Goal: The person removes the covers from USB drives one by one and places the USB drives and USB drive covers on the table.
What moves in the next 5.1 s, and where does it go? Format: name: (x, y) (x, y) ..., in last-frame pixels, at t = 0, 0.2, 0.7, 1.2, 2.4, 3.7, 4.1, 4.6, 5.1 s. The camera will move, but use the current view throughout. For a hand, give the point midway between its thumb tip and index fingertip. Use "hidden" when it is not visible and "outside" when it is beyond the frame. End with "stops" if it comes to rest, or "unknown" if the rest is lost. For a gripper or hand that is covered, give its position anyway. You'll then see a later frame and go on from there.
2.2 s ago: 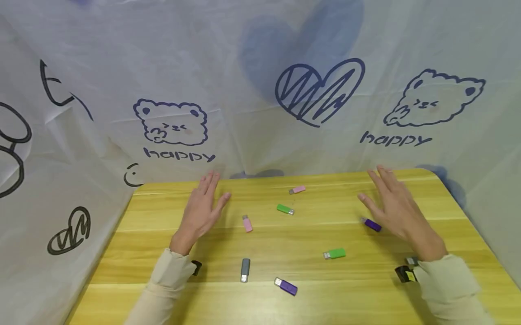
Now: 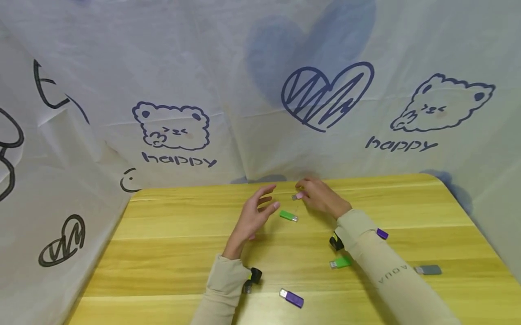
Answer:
pink USB drive: (299, 196) (299, 196) (300, 197) (305, 195) (291, 199) (286, 201) (285, 201) (283, 201) (288, 202)
clear USB cover: (294, 198) (294, 198) (295, 198) (300, 194) (286, 194) (282, 195) (280, 195) (278, 195) (263, 189)
left hand: (275, 193) (274, 194) (275, 194) (279, 193) (277, 189) (277, 191) (276, 190) (274, 190) (263, 186)
right hand: (294, 190) (294, 192) (295, 196) (298, 193) (285, 195) (283, 197) (282, 197) (281, 198) (285, 200)

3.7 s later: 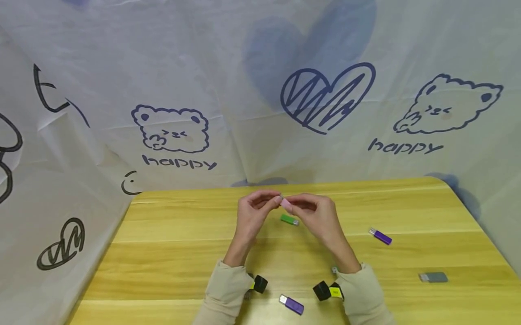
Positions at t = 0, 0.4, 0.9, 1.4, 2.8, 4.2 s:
pink USB drive: (286, 204) (285, 204) (283, 204) (288, 205) (309, 194) (310, 198)
clear USB cover: (282, 199) (280, 199) (278, 199) (262, 192) (271, 202) (276, 207)
left hand: (277, 194) (276, 193) (274, 193) (262, 189) (266, 197) (273, 201)
right hand: (283, 201) (282, 201) (281, 201) (285, 203) (306, 190) (313, 190)

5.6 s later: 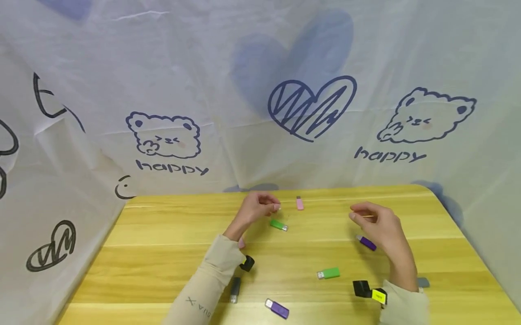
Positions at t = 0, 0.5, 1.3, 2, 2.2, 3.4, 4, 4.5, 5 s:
purple USB drive: (367, 243) (367, 243) (367, 243) (367, 243) (367, 243) (363, 239) (360, 232) (343, 223) (326, 219)
clear USB cover: (360, 238) (360, 238) (360, 238) (360, 238) (360, 238) (358, 237) (355, 230) (339, 221) (323, 216)
left hand: (277, 203) (284, 201) (286, 202) (268, 204) (265, 205) (262, 205) (262, 206) (265, 208) (268, 208)
right hand: (343, 209) (368, 214) (382, 219) (364, 222) (362, 223) (356, 235) (352, 230) (336, 223) (320, 217)

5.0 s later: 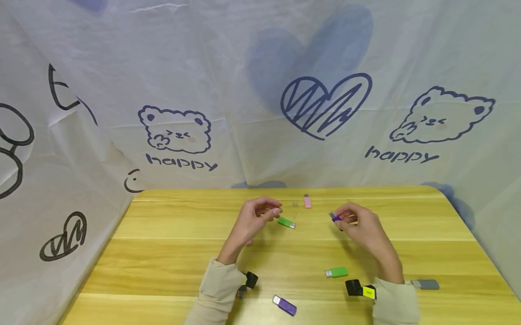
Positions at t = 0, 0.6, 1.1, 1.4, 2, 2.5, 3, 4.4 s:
purple USB drive: (336, 218) (309, 215) (298, 214) (294, 217) (292, 215) (291, 216) (298, 216) (336, 198)
clear USB cover: (332, 215) (304, 210) (293, 209) (290, 211) (288, 212) (287, 213) (274, 204) (276, 207)
right hand: (329, 216) (305, 211) (294, 211) (290, 211) (289, 213) (288, 215) (295, 215) (332, 193)

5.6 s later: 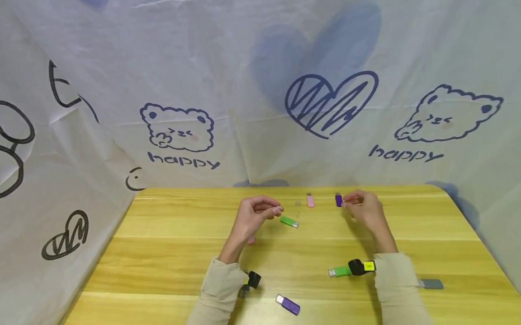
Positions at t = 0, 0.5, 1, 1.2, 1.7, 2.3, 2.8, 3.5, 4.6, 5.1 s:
clear USB cover: (281, 209) (283, 211) (300, 212) (314, 204) (328, 201) stops
left hand: (276, 205) (280, 209) (297, 209) (308, 202) (324, 197) (324, 200) (326, 197) (298, 189) (264, 196) (261, 196)
right hand: (337, 200) (350, 214) (367, 214) (378, 216) (405, 222) (406, 222) (405, 221) (391, 217) (311, 209) (287, 212)

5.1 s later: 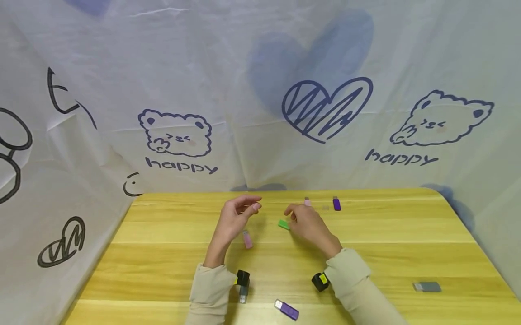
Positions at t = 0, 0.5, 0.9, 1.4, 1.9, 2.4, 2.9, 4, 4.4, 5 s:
green USB drive: (284, 225) (282, 223) (285, 225) (292, 214) (301, 218) (293, 217) (290, 219) (285, 223) (289, 226) (288, 213)
clear USB cover: hidden hidden hidden (295, 224) (297, 226) (285, 218) (284, 215) (281, 218) (273, 213) (259, 208)
left hand: (259, 200) (256, 199) (257, 199) (260, 201) (273, 208) (282, 213) (281, 211) (280, 212) (270, 210) (258, 205)
right hand: (285, 216) (280, 220) (282, 223) (286, 210) (297, 210) (295, 212) (287, 215) (282, 221) (286, 225) (286, 209)

